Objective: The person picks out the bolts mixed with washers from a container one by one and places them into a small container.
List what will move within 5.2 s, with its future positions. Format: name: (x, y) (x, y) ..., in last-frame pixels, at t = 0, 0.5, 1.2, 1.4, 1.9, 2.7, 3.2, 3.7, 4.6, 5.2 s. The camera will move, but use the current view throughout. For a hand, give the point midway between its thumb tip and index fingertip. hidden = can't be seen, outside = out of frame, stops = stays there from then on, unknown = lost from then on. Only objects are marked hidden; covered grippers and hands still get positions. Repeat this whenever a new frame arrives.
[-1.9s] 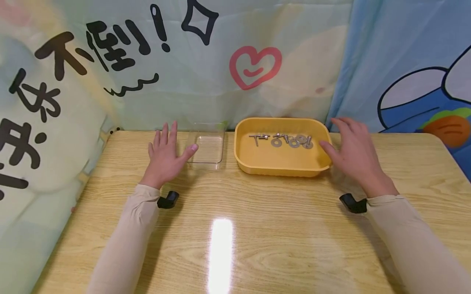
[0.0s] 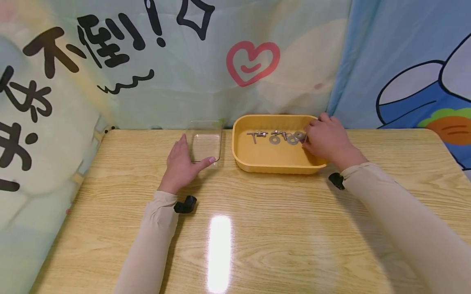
silver bolt: (305, 139) (305, 139) (304, 139) (303, 139) (303, 139) (302, 137) (296, 136) (289, 135) (262, 139) (249, 141)
right hand: (316, 140) (317, 139) (317, 140) (317, 139) (318, 140) (311, 138) (306, 137) (299, 137) (273, 140) (261, 143)

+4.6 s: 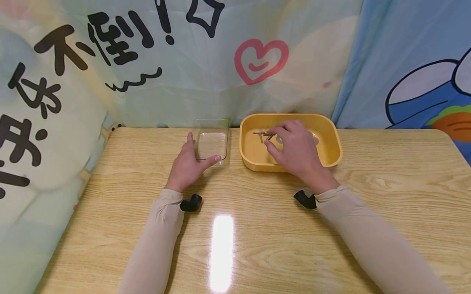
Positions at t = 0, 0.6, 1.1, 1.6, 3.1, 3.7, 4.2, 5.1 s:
silver bolt: (269, 138) (256, 139) (243, 142) (233, 143) (221, 148) (221, 144) stops
right hand: (280, 139) (268, 142) (256, 144) (247, 144) (235, 147) (236, 149) (237, 147) (256, 136)

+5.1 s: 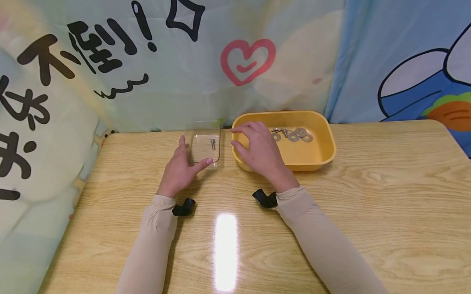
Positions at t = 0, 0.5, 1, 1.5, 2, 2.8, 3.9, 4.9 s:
right hand: (247, 138) (260, 132) (270, 126) (281, 126) (288, 127) (294, 132) (295, 136) (294, 138)

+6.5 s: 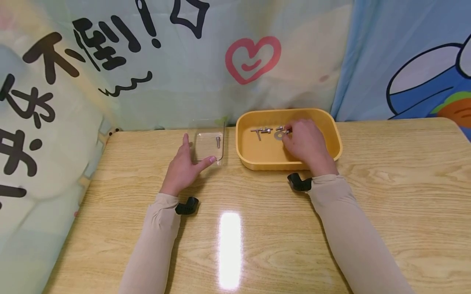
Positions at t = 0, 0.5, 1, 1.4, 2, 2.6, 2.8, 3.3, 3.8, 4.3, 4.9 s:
short silver bolt: (286, 132) (286, 129) (284, 128) (280, 129) (269, 130) (260, 132) (257, 134) (245, 139) (233, 143) (225, 145) (222, 145)
right hand: (298, 134) (297, 130) (295, 130) (291, 130) (281, 131) (272, 134) (270, 135) (257, 140) (247, 143) (241, 145) (237, 145)

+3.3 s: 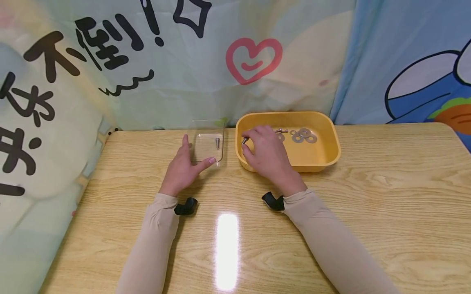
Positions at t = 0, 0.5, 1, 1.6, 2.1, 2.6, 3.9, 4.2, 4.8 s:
short silver bolt: (245, 140) (232, 145) (225, 147) (222, 146) (221, 151) (223, 150) (218, 151) stops
right hand: (257, 141) (247, 144) (240, 146) (237, 146) (235, 148) (234, 150) (237, 148) (239, 145) (248, 139)

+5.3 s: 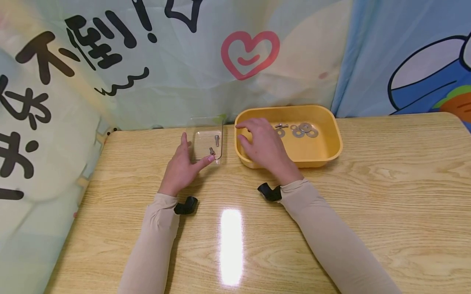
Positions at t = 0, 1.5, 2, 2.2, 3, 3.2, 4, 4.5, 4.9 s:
right hand: (253, 133) (265, 134) (267, 135) (267, 136) (272, 141) (275, 144) (271, 142) stops

